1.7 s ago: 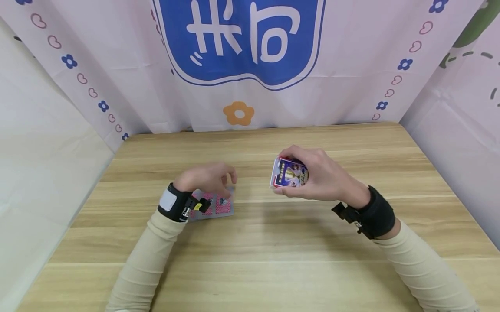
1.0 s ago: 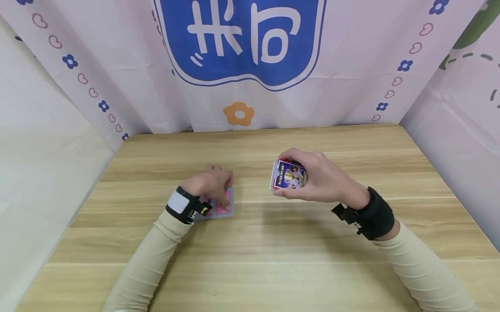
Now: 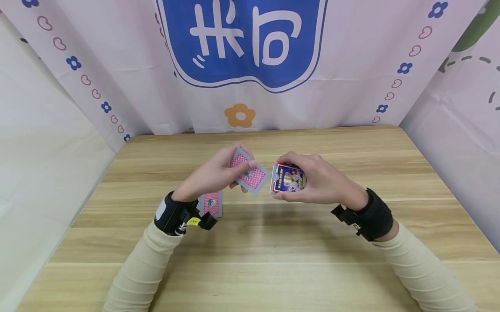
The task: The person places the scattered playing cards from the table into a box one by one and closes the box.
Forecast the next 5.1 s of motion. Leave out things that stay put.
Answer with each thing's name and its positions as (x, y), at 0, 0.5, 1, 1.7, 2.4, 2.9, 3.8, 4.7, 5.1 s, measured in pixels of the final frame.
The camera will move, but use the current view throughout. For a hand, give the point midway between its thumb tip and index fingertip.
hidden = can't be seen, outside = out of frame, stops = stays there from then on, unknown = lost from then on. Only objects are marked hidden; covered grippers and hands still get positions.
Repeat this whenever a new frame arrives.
pink-backed playing card: (249, 171) (252, 171) (253, 172) (252, 168) (253, 172) (253, 171) (258, 172) (270, 167) (272, 169)

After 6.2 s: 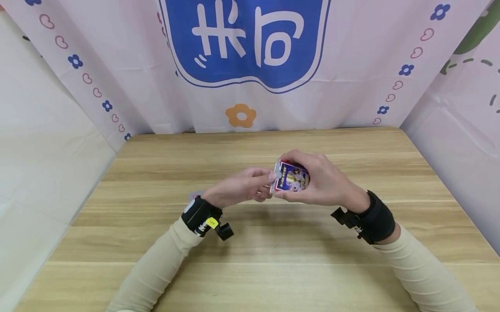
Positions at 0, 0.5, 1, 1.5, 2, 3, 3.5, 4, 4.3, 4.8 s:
purple playing card box: (292, 178) (290, 182) (289, 183) (289, 183) (286, 185) (282, 191) (282, 193) (280, 195) (278, 194) (287, 183)
pink-backed playing card: (197, 195) (197, 195) (213, 202) (213, 201) (217, 193) (245, 188) (248, 189) (250, 188) (255, 192) (264, 181)
left hand: (270, 182) (238, 182) (211, 202) (209, 199) (212, 191) (244, 180) (245, 180) (247, 179) (251, 179) (242, 177)
right hand: (273, 180) (272, 183) (270, 186) (270, 185) (268, 187) (265, 191) (263, 194) (261, 197) (260, 196) (268, 186)

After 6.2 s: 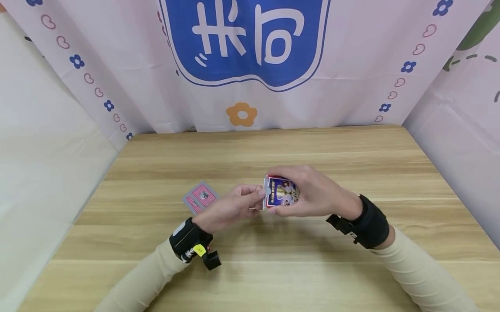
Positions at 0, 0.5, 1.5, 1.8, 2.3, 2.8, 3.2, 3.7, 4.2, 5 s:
pink-backed playing card: (203, 196) (204, 194) (206, 193) (216, 188) (235, 182) (242, 186) (243, 187) (247, 187) (249, 185) (251, 186)
left hand: (257, 197) (234, 186) (202, 189) (210, 185) (235, 173) (241, 176) (243, 177) (246, 176) (244, 171) (244, 172)

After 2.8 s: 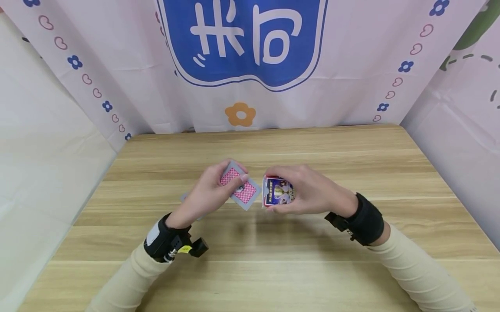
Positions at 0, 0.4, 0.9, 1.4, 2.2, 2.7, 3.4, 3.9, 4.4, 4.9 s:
pink-backed playing card: (240, 185) (241, 187) (245, 186) (246, 184) (249, 186) (255, 179) (259, 180) stops
left hand: (240, 176) (241, 177) (244, 176) (242, 171) (242, 172) (243, 180) (245, 187) (252, 189) (246, 182) (246, 182)

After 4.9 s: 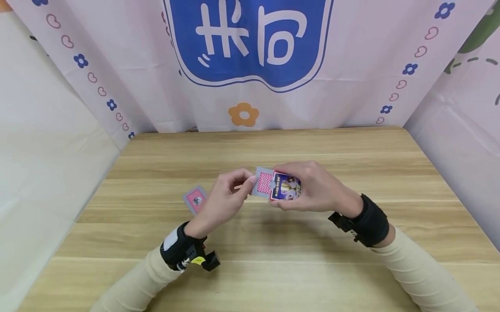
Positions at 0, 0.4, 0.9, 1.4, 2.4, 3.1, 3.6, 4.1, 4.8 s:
pink-backed playing card: (265, 183) (266, 189) (267, 188) (268, 193) hidden hidden hidden hidden hidden
pink-backed playing card: (196, 200) (196, 200) (196, 200) (196, 200) (202, 202) (203, 196) (200, 192) (201, 192) (206, 187)
left hand: (249, 182) (258, 190) (258, 191) (262, 195) (195, 199) (192, 200) (191, 192) (195, 187) (203, 180)

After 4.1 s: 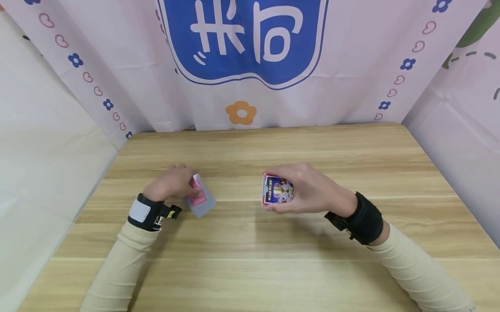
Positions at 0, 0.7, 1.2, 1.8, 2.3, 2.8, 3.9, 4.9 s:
pink-backed playing card: (198, 191) (203, 186) (213, 182) (235, 179) (239, 182) (238, 180) (242, 184) (248, 181)
left hand: (192, 186) (200, 179) (205, 176) (231, 173) (236, 174) (235, 171) (239, 175) (244, 174)

